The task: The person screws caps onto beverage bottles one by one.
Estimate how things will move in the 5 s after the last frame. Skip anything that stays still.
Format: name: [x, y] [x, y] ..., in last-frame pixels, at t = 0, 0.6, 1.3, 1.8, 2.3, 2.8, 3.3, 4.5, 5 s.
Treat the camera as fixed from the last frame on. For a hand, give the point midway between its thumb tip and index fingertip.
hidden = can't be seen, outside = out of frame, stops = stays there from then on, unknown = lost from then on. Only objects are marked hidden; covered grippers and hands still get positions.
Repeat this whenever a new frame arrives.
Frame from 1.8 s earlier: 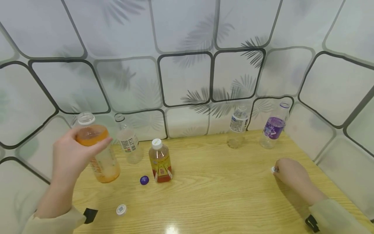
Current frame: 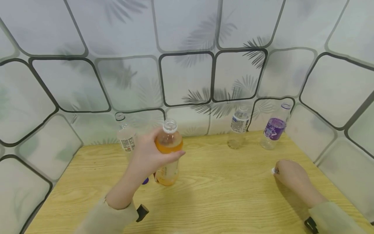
orange-labeled plastic bottle: [168, 158] [180, 163] [187, 173] [189, 175] stops
white bottle cap with green print: [274, 171] [274, 171] [274, 171] [274, 171] [274, 171] [274, 171] [274, 171] [248, 155] [235, 154]
left hand: [179, 142] [191, 149] [197, 157] [198, 160] [196, 161] [195, 164] stops
right hand: [276, 174] [276, 174] [276, 174] [276, 174] [276, 174] [276, 175] [276, 174] [247, 158] [234, 157]

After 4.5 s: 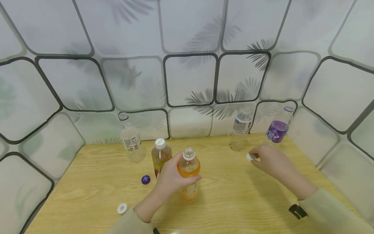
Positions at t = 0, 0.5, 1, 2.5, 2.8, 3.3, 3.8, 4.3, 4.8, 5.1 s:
white bottle cap with green print: [251, 157] [237, 156] [223, 151] [194, 151] [190, 152] stops
right hand: [250, 159] [236, 158] [222, 153] [193, 153] [190, 154] [190, 152] [188, 153] [188, 153] stops

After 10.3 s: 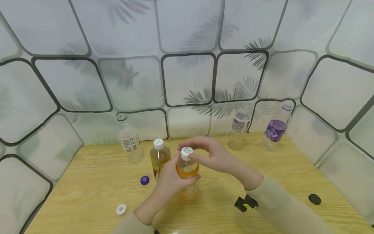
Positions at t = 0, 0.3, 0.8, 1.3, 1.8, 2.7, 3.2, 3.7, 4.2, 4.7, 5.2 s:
right hand: [183, 151] [183, 153] [183, 153] [183, 154] [183, 155] [183, 155] [185, 154] [184, 154] [187, 164] [188, 169] [189, 170]

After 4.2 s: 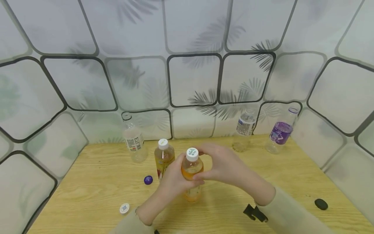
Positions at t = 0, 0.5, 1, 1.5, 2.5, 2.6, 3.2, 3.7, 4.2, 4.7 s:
orange-labeled plastic bottle: [192, 178] [193, 178] [192, 177] [192, 179] [191, 170] [191, 168] [189, 160] [187, 158] stops
white bottle cap with green print: [192, 153] [192, 154] [192, 153] [191, 154] [193, 145] [193, 143] [191, 136] [187, 136] stops
left hand: [198, 167] [197, 167] [196, 167] [190, 171] [185, 166] [185, 165] [183, 163] stops
right hand: [191, 165] [192, 170] [193, 170] [193, 170] [194, 161] [194, 159] [192, 152] [189, 149] stops

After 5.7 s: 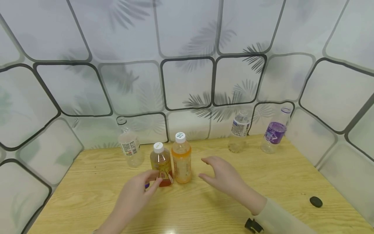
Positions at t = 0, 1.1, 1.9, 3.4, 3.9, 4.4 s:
left hand: [162, 176] [128, 172] [116, 159] [124, 131] [127, 132] [130, 133]
right hand: [201, 166] [236, 179] [271, 176] [302, 178] [309, 199] [312, 204]

